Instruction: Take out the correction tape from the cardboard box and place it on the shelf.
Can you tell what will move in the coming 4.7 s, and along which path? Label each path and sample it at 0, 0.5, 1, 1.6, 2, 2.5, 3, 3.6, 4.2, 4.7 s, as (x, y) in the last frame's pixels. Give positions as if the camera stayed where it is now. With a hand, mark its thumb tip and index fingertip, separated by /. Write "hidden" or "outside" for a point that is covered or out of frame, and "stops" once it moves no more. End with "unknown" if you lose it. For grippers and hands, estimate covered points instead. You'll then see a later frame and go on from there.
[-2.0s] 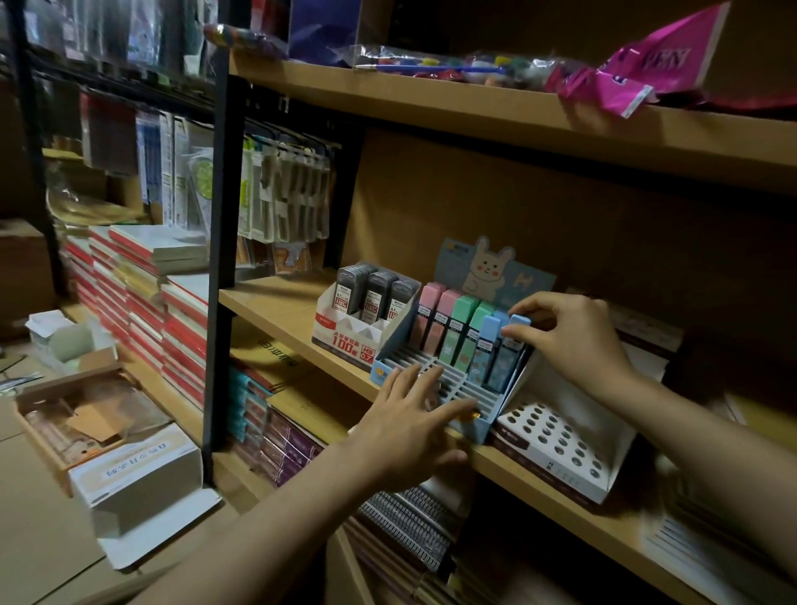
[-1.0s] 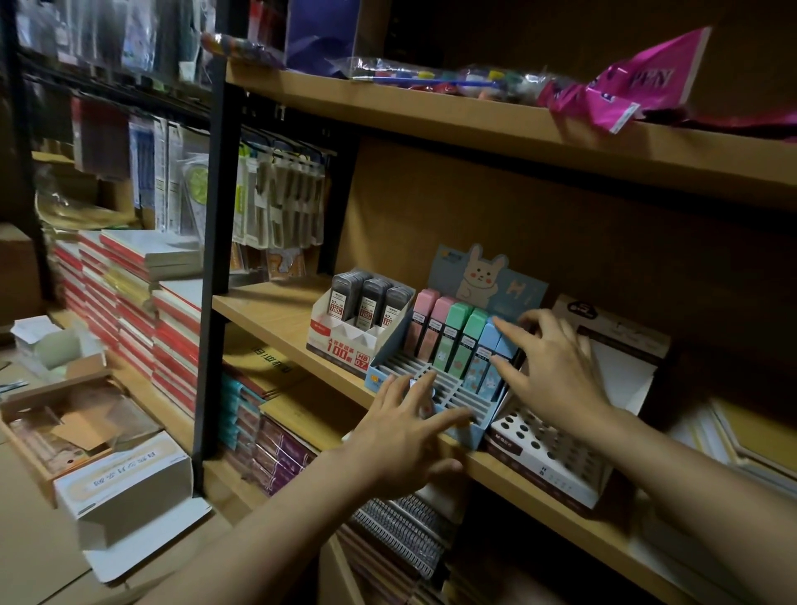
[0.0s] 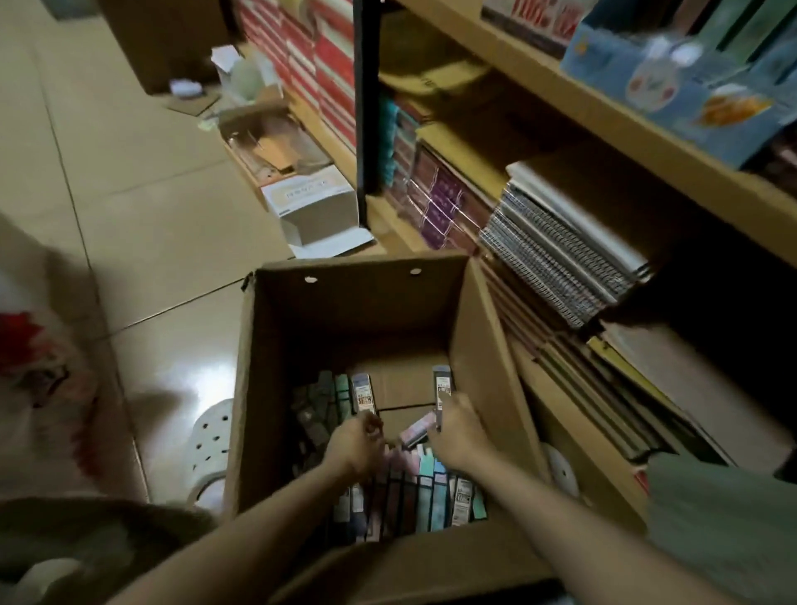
black labelled case: (443, 387) (425, 377) (406, 404) (370, 409) (367, 407) (418, 314) (619, 143) outside outside outside
black labelled case: (364, 395) (365, 381) (382, 393) (384, 403) stops
pink slim case: (418, 429) (418, 429) (418, 429) (415, 409) (410, 405) (461, 319) outside outside outside outside
left hand: (384, 435)/(382, 426) (383, 426)/(369, 388) (385, 396)/(385, 400) (368, 405)/(379, 403) (365, 403)/(377, 402) (429, 322)/(433, 268) (651, 117)/outside outside outside outside
right hand: (437, 422)/(442, 391) (415, 413)/(422, 379) (399, 416)/(403, 396) (396, 425)/(448, 391) (406, 411)/(428, 390) (464, 308)/(480, 275) outside outside outside outside

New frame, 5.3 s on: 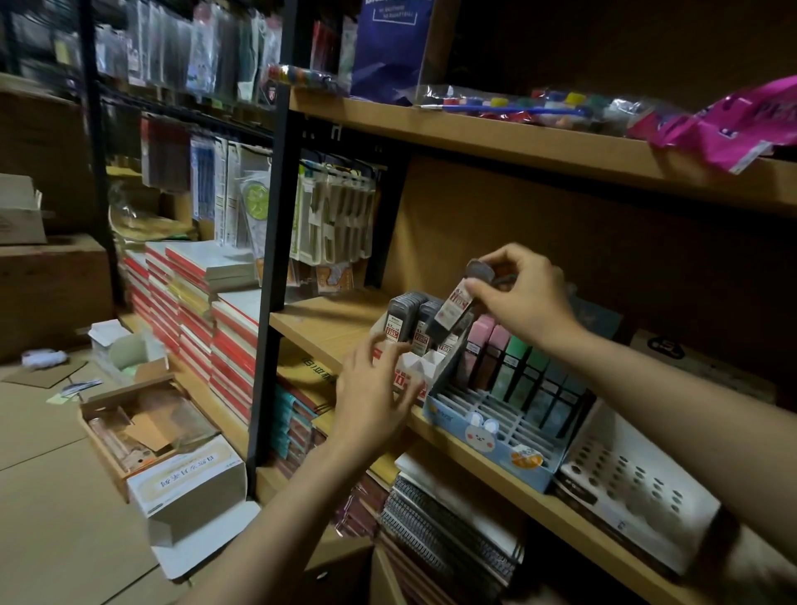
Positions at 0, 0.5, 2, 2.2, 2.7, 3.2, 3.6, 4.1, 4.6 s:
black labelled case: (457, 303) (422, 325) hidden hidden hidden hidden hidden hidden hidden
left hand: (424, 374)/(411, 339) (428, 399)/(423, 347) outside outside outside outside outside outside outside
right hand: (465, 280)/(474, 267) (422, 305)/(431, 293) outside outside outside outside outside outside outside

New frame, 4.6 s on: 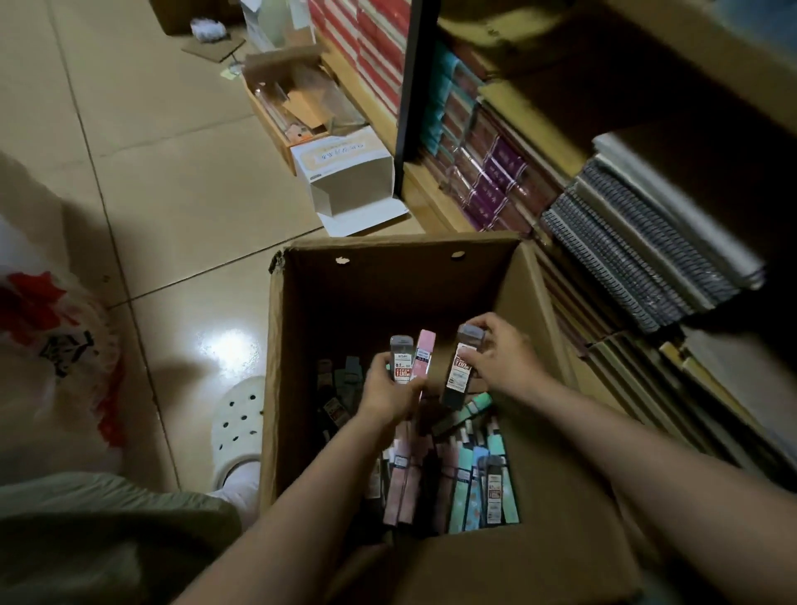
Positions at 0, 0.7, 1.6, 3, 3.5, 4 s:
black labelled case: (462, 365) outside outside outside stops
black labelled case: (401, 364) outside outside outside outside outside
pink slim case: (422, 358) outside outside outside outside outside
left hand: (425, 377)/(406, 357) outside outside outside outside outside

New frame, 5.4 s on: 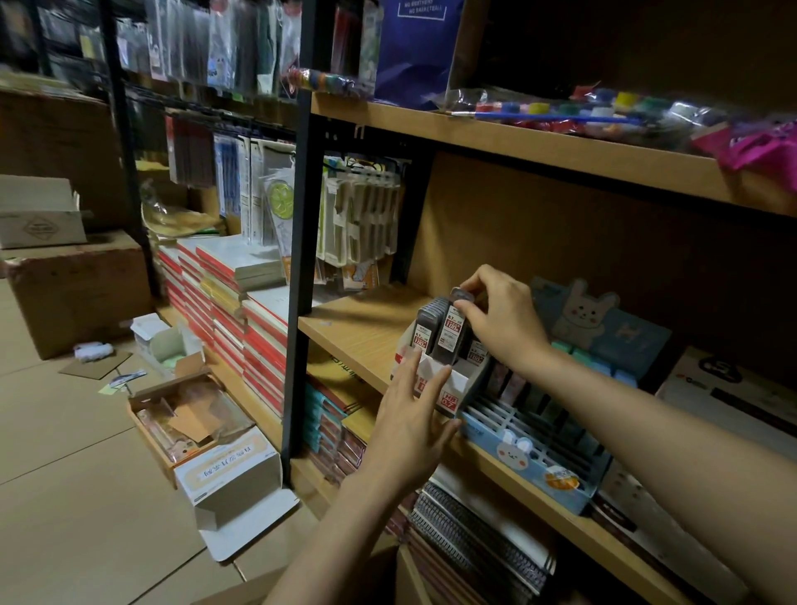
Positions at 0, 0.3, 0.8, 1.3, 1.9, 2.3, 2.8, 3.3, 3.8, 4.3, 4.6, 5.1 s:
black labelled case: (452, 327) (448, 337) (451, 347) stops
large open cardboard box: (380, 578) (380, 578) (380, 578) (380, 578) (380, 578) (380, 578) (380, 578) (380, 578) outside outside outside outside
left hand: (459, 417)/(447, 355) (457, 417)/(450, 358) (460, 436)/(447, 364) outside outside outside outside outside outside outside outside outside
right hand: (458, 300)/(464, 296) (448, 316)/(456, 310) (464, 363)/(468, 319) outside outside outside outside outside outside/(420, 578) outside/(421, 577) stops

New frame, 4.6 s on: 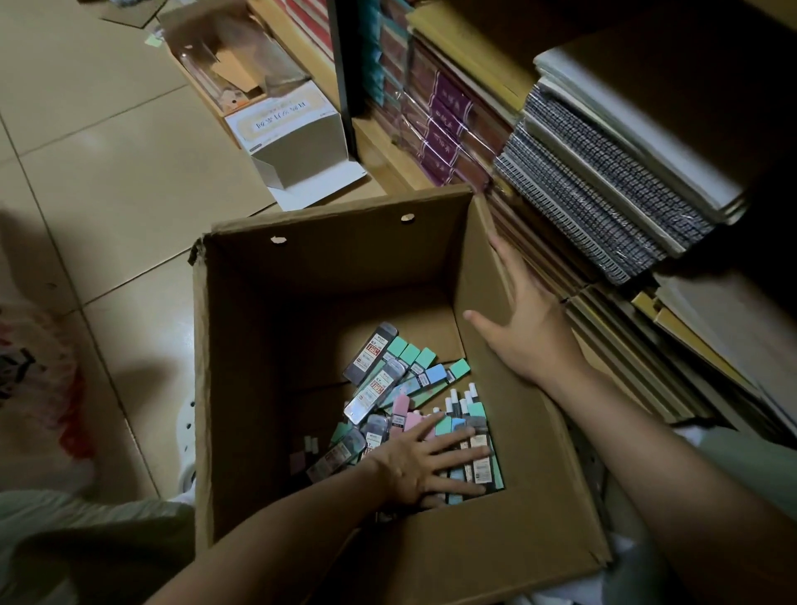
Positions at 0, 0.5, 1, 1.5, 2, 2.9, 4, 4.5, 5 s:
pair of black labelled cases: hidden hidden hidden (408, 410) (405, 415) (386, 374) (402, 273) outside hidden
green slim case: hidden hidden (438, 414) (438, 414) (438, 414) hidden (452, 309) hidden hidden
large open cardboard box: (374, 399) (386, 404) (382, 404) (381, 403) (431, 212) stops
left hand: (445, 495)/(484, 476) (404, 429)/(362, 374) (424, 441)/(384, 395) (405, 435)/(383, 389) (394, 424)/(383, 409) (392, 378)/(390, 369) (396, 299)/(395, 282) outside unknown
right hand: (465, 308)/(496, 224) (465, 307)/(493, 227) (466, 306)/(495, 226) (466, 309)/(493, 227) (415, 421)/(424, 375) (396, 381)/(392, 351) (455, 295)/(466, 248) unknown

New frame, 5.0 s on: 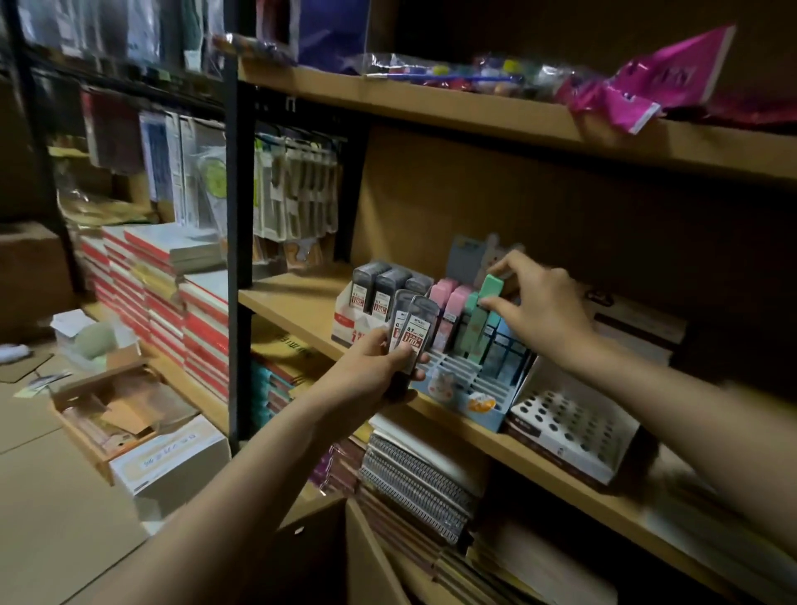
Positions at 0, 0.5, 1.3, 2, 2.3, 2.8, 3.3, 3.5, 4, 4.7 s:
pair of black labelled cases: (410, 337) (393, 330) (410, 326) (417, 276) (393, 283) (391, 283) (412, 297) (409, 300) (410, 307) (411, 322)
green slim case: (479, 316) (463, 327) (464, 331) stops
left hand: (408, 343)/(418, 336) (393, 337)/(403, 330) (409, 329)/(415, 331) (380, 344)/(372, 299) (375, 354)/(371, 303) (377, 359)/(372, 302) (382, 367)/(383, 307) (383, 369)/(383, 308) (380, 370)/(381, 307) (341, 589)/(342, 582)
right hand: (478, 304)/(490, 279) (459, 318)/(475, 300) (408, 304)/(404, 289) (423, 247)/(421, 240) (392, 256)/(394, 245) (392, 259)/(394, 255) (416, 264)/(411, 258) (407, 270)/(408, 261) (403, 287)/(407, 277) (373, 591)/(366, 583)

